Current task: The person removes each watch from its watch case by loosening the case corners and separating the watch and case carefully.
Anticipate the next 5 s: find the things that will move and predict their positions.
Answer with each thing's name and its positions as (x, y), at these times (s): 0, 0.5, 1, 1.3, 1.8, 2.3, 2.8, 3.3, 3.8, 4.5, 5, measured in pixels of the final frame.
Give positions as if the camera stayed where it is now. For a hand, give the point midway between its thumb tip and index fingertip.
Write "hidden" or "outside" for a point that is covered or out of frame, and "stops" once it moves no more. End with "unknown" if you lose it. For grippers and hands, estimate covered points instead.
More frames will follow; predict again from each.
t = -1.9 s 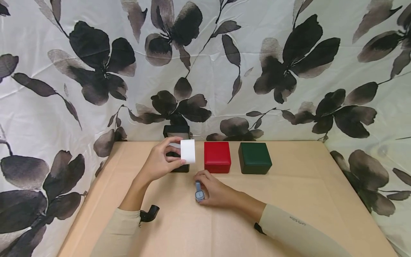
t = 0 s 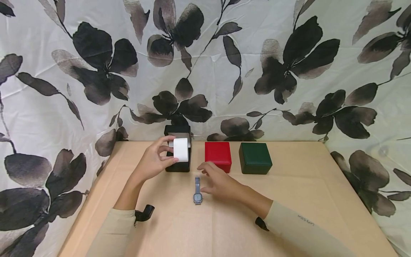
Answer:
right hand: (203, 181) (199, 168) (192, 157) (190, 154) (191, 155) stops

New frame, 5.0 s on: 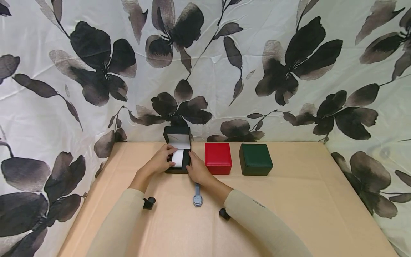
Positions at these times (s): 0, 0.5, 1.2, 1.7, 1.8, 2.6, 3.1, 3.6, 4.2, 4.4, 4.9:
left hand: (180, 156) (180, 157) (179, 154) (188, 155) (190, 156) (207, 164) (211, 165) stops

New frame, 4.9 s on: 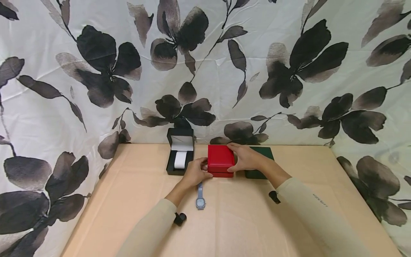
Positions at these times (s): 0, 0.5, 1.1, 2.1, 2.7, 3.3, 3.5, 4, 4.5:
right hand: (232, 158) (232, 156) (233, 155) (233, 145) (233, 139) (235, 143) (236, 146) (236, 147) (236, 143)

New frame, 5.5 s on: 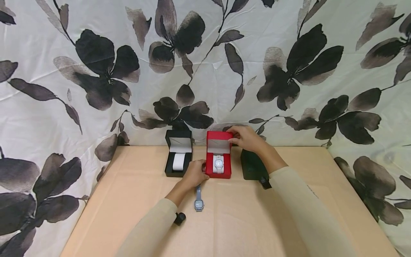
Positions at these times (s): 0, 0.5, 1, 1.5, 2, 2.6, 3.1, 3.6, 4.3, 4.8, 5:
left hand: (214, 170) (212, 171) (213, 170) (212, 166) (215, 159) (217, 159) (221, 162) (221, 164) stops
right hand: (233, 137) (233, 139) (237, 140) (239, 145) (236, 150) (231, 155) (232, 159) (233, 162) stops

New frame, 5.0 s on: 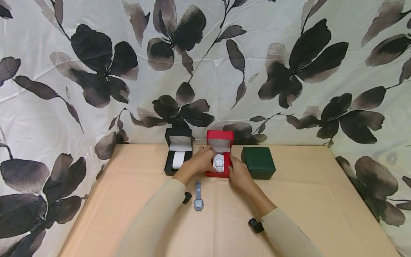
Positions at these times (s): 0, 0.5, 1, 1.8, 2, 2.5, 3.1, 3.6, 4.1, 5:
white wristwatch: (219, 163) (219, 163) (220, 163) (220, 160) (220, 159) (222, 155) (225, 154) (225, 157) stops
white watch cushion: (215, 163) (215, 163) (216, 161) (216, 158) (216, 157) (218, 154) (219, 152) (220, 155) stops
left hand: (222, 165) (222, 163) (222, 162) (222, 159) (222, 157) (224, 154) (225, 152) (225, 155) (224, 158) (225, 158)

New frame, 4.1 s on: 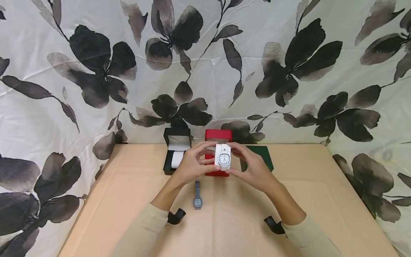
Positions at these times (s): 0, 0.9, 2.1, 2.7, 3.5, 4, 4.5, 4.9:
right hand: (232, 159) (229, 158) (225, 157) stops

